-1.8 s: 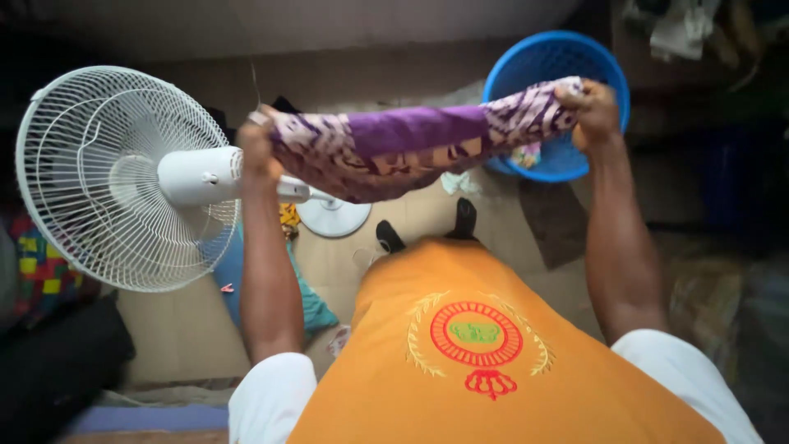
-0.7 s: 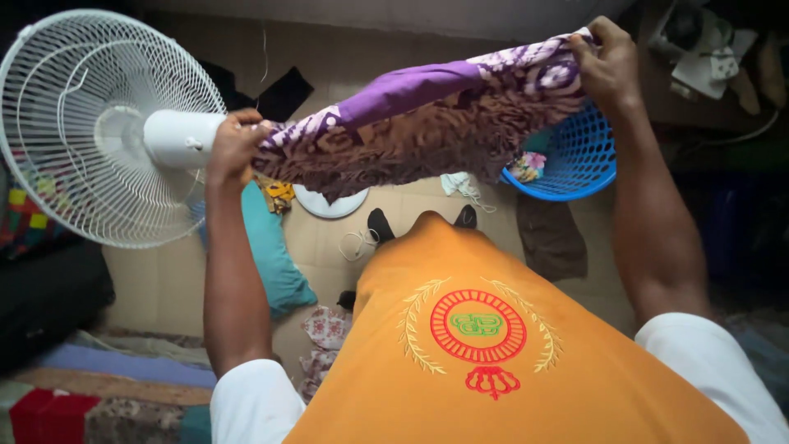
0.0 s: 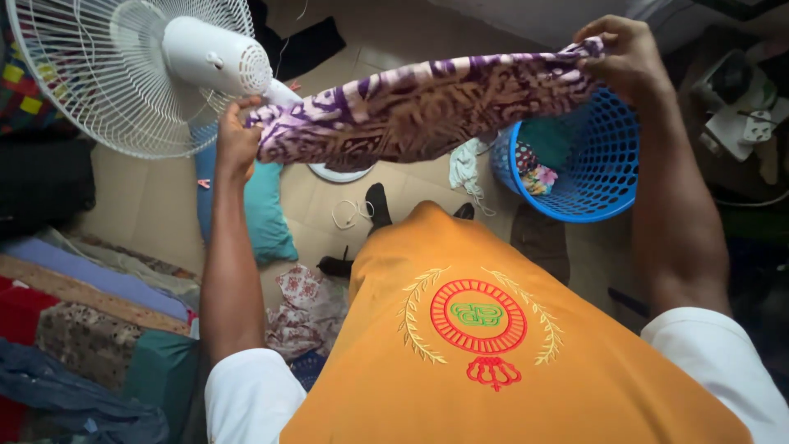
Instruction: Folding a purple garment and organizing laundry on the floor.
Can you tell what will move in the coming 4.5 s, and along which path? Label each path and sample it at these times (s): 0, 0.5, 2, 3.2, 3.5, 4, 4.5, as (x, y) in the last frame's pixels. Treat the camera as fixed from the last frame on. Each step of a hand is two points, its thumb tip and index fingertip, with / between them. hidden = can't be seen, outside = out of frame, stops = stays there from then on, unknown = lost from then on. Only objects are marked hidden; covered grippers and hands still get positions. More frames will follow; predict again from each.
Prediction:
purple patterned garment: (419, 109) (414, 147) (422, 137) (415, 134) (424, 139) (451, 126) (447, 106)
left hand: (265, 128)/(260, 100) (271, 168)/(273, 163) (302, 135)/(305, 133) (417, 138)/(441, 131) (388, 114)/(400, 103) (392, 152)/(394, 143) (357, 136)/(358, 134)
right hand: (580, 67)/(581, 43) (562, 103)/(548, 79) (536, 41)/(542, 58) (436, 135)/(427, 105) (449, 114)/(441, 102) (501, 72)/(499, 72) (528, 63)/(525, 54)

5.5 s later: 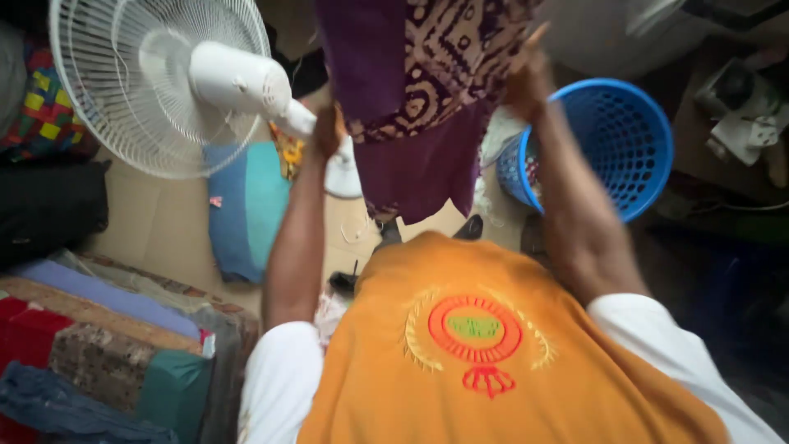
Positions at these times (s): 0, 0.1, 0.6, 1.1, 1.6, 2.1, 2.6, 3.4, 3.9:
purple patterned garment: (422, 99) (420, 107) (427, 163) (437, 123) (448, 141) (437, 166) (428, 135) (436, 149) (432, 98)
left hand: (331, 77)/(345, 72) (343, 122)/(368, 122) (375, 139)/(372, 133) (376, 150)/(381, 124) (348, 98)/(344, 73) (380, 143)/(383, 137) (375, 153)/(360, 105) (364, 124)/(370, 120) (457, 112)/(418, 104)
right hand: (511, 31)/(469, 56) (500, 89)/(474, 106) (476, 141)/(475, 136) (498, 144)/(493, 117) (585, 60)/(556, 55) (476, 146)/(473, 138) (487, 146)/(498, 100) (489, 129)/(502, 102) (433, 129)/(451, 108)

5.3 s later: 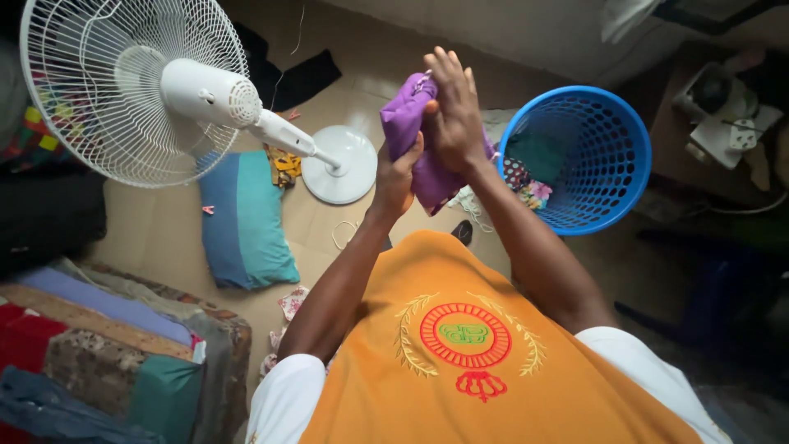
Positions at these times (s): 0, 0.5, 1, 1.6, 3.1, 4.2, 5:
purple patterned garment: (419, 136) (466, 137) (542, 96) (572, 170) (710, 422) (690, 152) (557, 175)
left hand: (419, 139)/(418, 126) (427, 116)/(453, 113) (509, 156)/(505, 125) (521, 188)/(532, 158) (642, 399)/(666, 387) (655, 183)/(646, 150) (542, 182)/(536, 177)
right hand: (426, 103)/(432, 57) (493, 145)/(485, 112) (549, 107)/(570, 92) (528, 209)/(584, 198) (667, 429)/(685, 428) (681, 181)/(674, 168) (560, 192)/(555, 191)

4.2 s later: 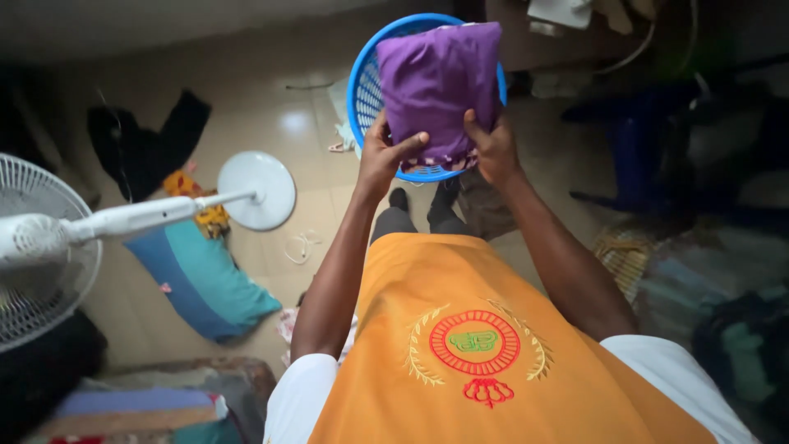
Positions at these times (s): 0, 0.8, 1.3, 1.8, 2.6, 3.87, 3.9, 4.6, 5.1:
purple patterned garment: (438, 92) (422, 123) (418, 118) (410, 96) (426, 81) (420, 86) stops
left hand: (426, 138)/(412, 103) (413, 135)/(409, 130) (411, 137)/(410, 140) (416, 130)/(413, 131) (415, 109)/(414, 77) (456, 186)/(445, 143) (459, 189)/(449, 147) (367, 226)/(366, 210) (312, 270)/(303, 261)
right hand: (467, 112)/(465, 96) (439, 133)/(437, 133) (434, 122)/(434, 121) (425, 99)/(428, 81) (435, 104)/(436, 80) (419, 157)/(401, 134) (421, 158)/(401, 136) (355, 240)/(351, 225) (300, 286)/(291, 278)

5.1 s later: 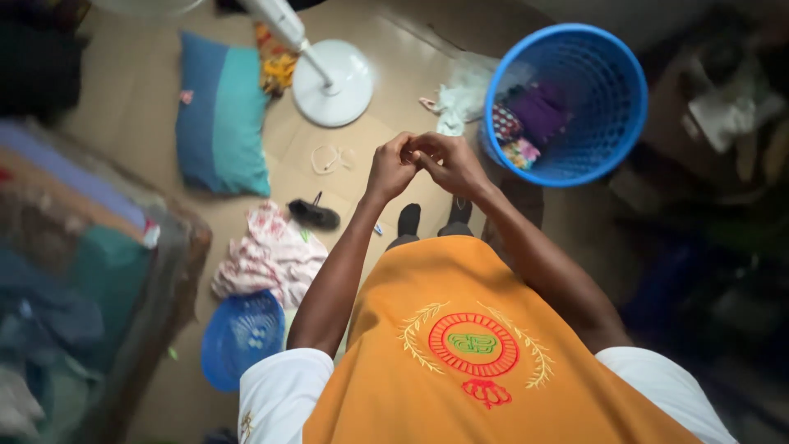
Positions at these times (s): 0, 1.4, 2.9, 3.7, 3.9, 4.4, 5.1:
left hand: (423, 154)/(422, 142) (302, 186)/(293, 179) (227, 197)/(219, 198) (276, 314)/(271, 318) (312, 372)/(308, 377) outside outside
right hand: (416, 154)/(412, 144) (299, 193)/(295, 188) (204, 190)/(198, 192) (267, 308)/(264, 316) (303, 365)/(299, 372) outside outside

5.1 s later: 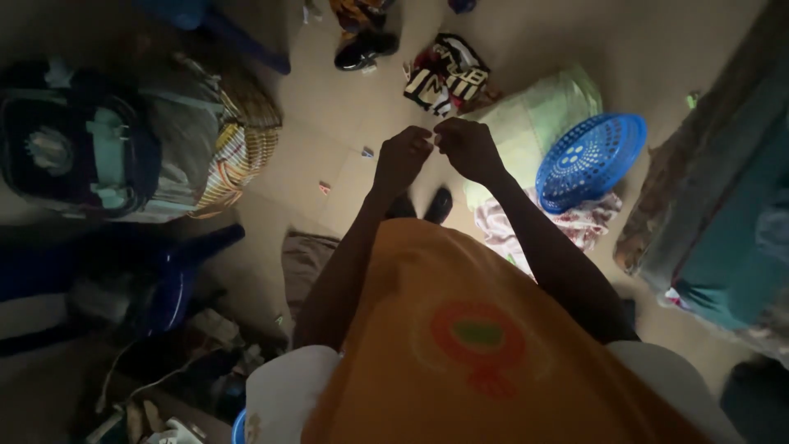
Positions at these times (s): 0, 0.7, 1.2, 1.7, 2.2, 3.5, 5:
black, red and white printed garment: (446, 76) (446, 76) (446, 76) (447, 69) (424, 23) (268, 231) (341, 307)
left hand: (430, 146)/(427, 135) (422, 74)/(419, 56) (436, 95)/(435, 91) (430, 95)/(427, 91) (429, 40)/(411, 20) (200, 244)/(175, 242) (348, 385)/(333, 386)
right hand: (441, 138)/(435, 132) (450, 81)/(450, 84) (458, 102)/(462, 82) (457, 91)/(461, 84) (453, 56)/(447, 65) (333, 200)/(294, 191) (344, 235)/(338, 264)

